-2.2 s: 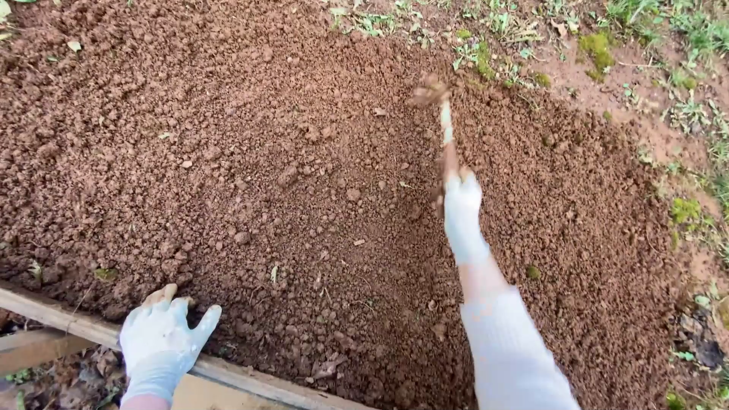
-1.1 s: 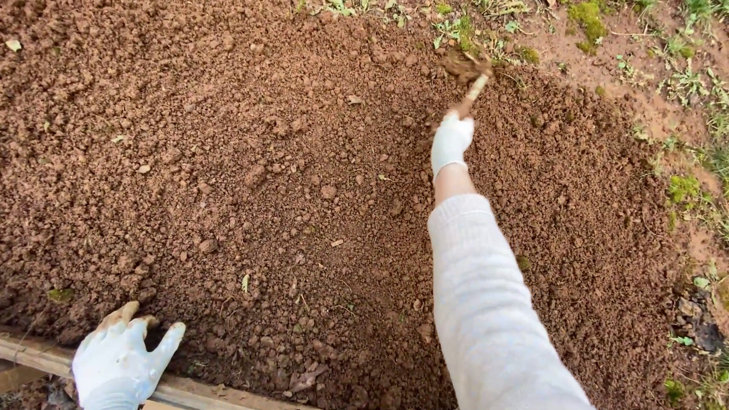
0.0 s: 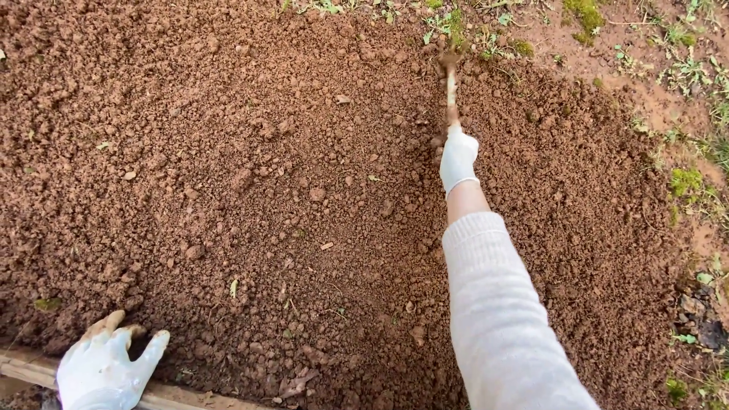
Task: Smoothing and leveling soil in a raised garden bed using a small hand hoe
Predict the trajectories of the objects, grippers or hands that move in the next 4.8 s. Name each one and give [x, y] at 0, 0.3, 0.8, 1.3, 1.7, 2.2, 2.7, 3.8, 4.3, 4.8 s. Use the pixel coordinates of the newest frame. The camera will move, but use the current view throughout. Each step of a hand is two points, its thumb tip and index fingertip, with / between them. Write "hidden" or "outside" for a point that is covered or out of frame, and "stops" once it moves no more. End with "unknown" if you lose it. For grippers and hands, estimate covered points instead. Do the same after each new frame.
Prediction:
small hand hoe with wooden handle: [452, 97] [467, 113] [450, 90] [394, 74] [409, 71] [353, 87] [499, 117] [573, 178] [491, 159] [476, 164]
right hand: [452, 108]/[446, 130] [464, 129]/[446, 153] [451, 102]/[441, 115] [402, 101]/[409, 108] [408, 99]/[402, 109] [371, 109]/[380, 117] [494, 124]/[470, 141] [565, 208]/[567, 216] [479, 198]/[490, 193] [450, 195]/[465, 190]

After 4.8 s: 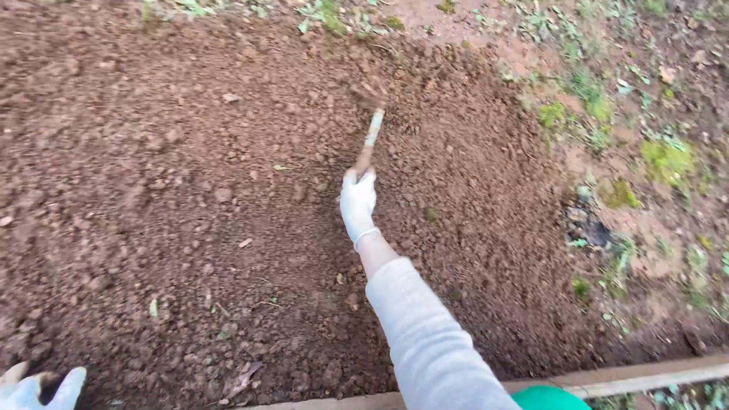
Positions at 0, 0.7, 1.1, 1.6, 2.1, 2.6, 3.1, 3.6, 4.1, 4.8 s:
small hand hoe with wooden handle: [371, 137] [155, 156] [188, 203] [170, 241] [96, 245] [138, 216] [133, 235] [125, 235] [89, 236] [72, 236]
left hand: [81, 374]/[54, 376] [82, 372]/[53, 383] [78, 374]/[48, 383] [74, 377]/[44, 384] [69, 381]/[37, 389] [66, 382]/[33, 392] [67, 381]/[34, 390] [67, 382]/[33, 389] stops
right hand: [354, 169]/[371, 163] [166, 196]/[185, 184] [232, 253]/[236, 220] [228, 286]/[227, 252] [146, 281]/[165, 248] [213, 277]/[213, 242] [207, 283]/[211, 261] [198, 282]/[200, 249] [172, 275]/[163, 241] [167, 257]/[150, 223]

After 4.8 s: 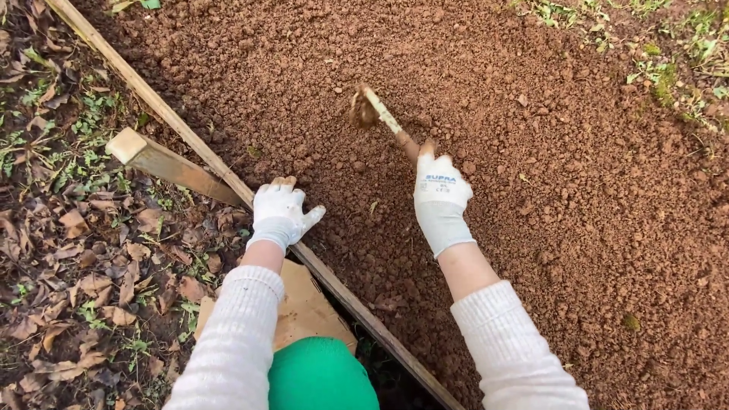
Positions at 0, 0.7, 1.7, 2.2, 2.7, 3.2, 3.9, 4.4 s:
small hand hoe with wooden handle: [391, 122] [406, 128] [418, 121] [478, 118] [407, 120] [514, 193] [282, 89] [350, 179]
left hand: [325, 206]/[300, 197] [326, 205]/[300, 196] [326, 203]/[301, 194] [326, 203]/[301, 193] [329, 203]/[303, 195] [327, 203]/[302, 191] [303, 190]/[295, 171] [305, 189]/[295, 174]
right hand: [426, 177]/[433, 147] [409, 179]/[430, 168] [418, 130]/[405, 153] [470, 150]/[455, 153] [399, 167]/[413, 169] [527, 254]/[546, 229] [308, 137]/[315, 107] [380, 221]/[377, 189]

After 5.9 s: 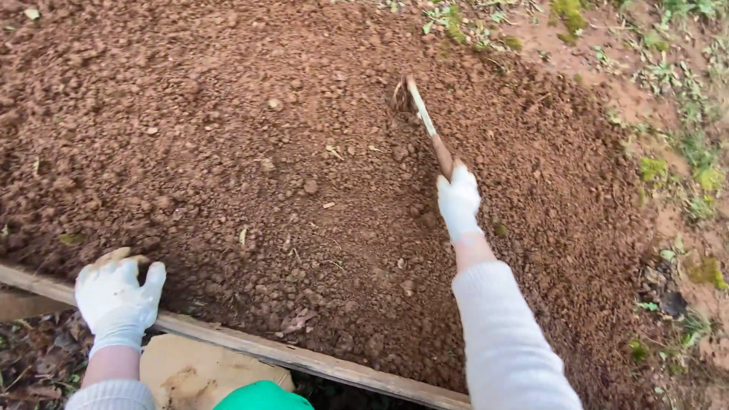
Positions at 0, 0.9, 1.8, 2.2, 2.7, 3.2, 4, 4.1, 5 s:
small hand hoe with wooden handle: [428, 125] [386, 97] [454, 174] [426, 174] [506, 131] [520, 177] [530, 253] [577, 246] [551, 268]
left hand: [159, 265]/[147, 263] [163, 269]/[145, 269] [465, 204]/[453, 221] [401, 228]/[403, 218] [472, 165]/[476, 159] [494, 208]/[490, 191] [495, 287]/[512, 257] [533, 261]/[553, 260] [517, 282]/[526, 262]
right hand: [441, 177]/[455, 164] [399, 149]/[408, 145] [430, 238]/[455, 208] [467, 295]/[464, 273] [568, 238]/[584, 216] [639, 237]/[655, 230] [710, 262]/[714, 259] [715, 265]/[720, 263] outside

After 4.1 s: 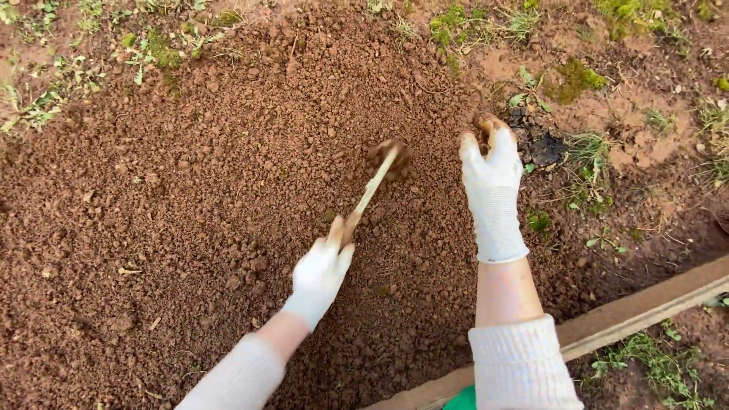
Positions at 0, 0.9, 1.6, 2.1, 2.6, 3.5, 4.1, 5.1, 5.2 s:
small hand hoe with wooden handle: [367, 197] [362, 235] [313, 258] [302, 117] [194, 184] [309, 67] [326, 65] [305, 94] [315, 95]
left hand: [335, 246]/[349, 232] [334, 277]/[331, 250] [284, 315]/[279, 282] [293, 167]/[279, 147] [196, 255]/[183, 243] [306, 104]/[293, 90] [330, 117]/[321, 99] [314, 154]/[305, 143] [327, 151]/[304, 125]
right hand: [472, 134]/[485, 122] [489, 132]/[500, 120] [462, 207]/[476, 189] [432, 203]/[443, 187] [416, 210]/[427, 193] [407, 209]/[419, 195] [397, 215]/[407, 201] [388, 216]/[400, 202] [394, 220]/[402, 200]

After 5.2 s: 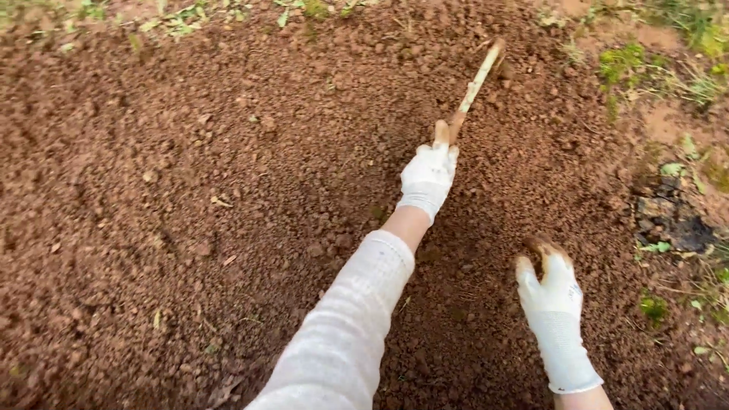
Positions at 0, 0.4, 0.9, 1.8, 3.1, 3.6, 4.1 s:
small hand hoe with wooden handle: [469, 97] [216, 150] [434, 207] [392, 268] [493, 286] [421, 248] [564, 292]
left hand: [457, 157]/[442, 123] [242, 220]/[238, 193] [403, 270]/[410, 254] [355, 330]/[355, 321] [454, 312]/[427, 299] [386, 282]/[364, 272] [515, 310]/[483, 300]
right hand: [523, 258]/[532, 238] [521, 259]/[528, 240] [545, 257]/[563, 249] [536, 257]/[548, 248] outside outside outside

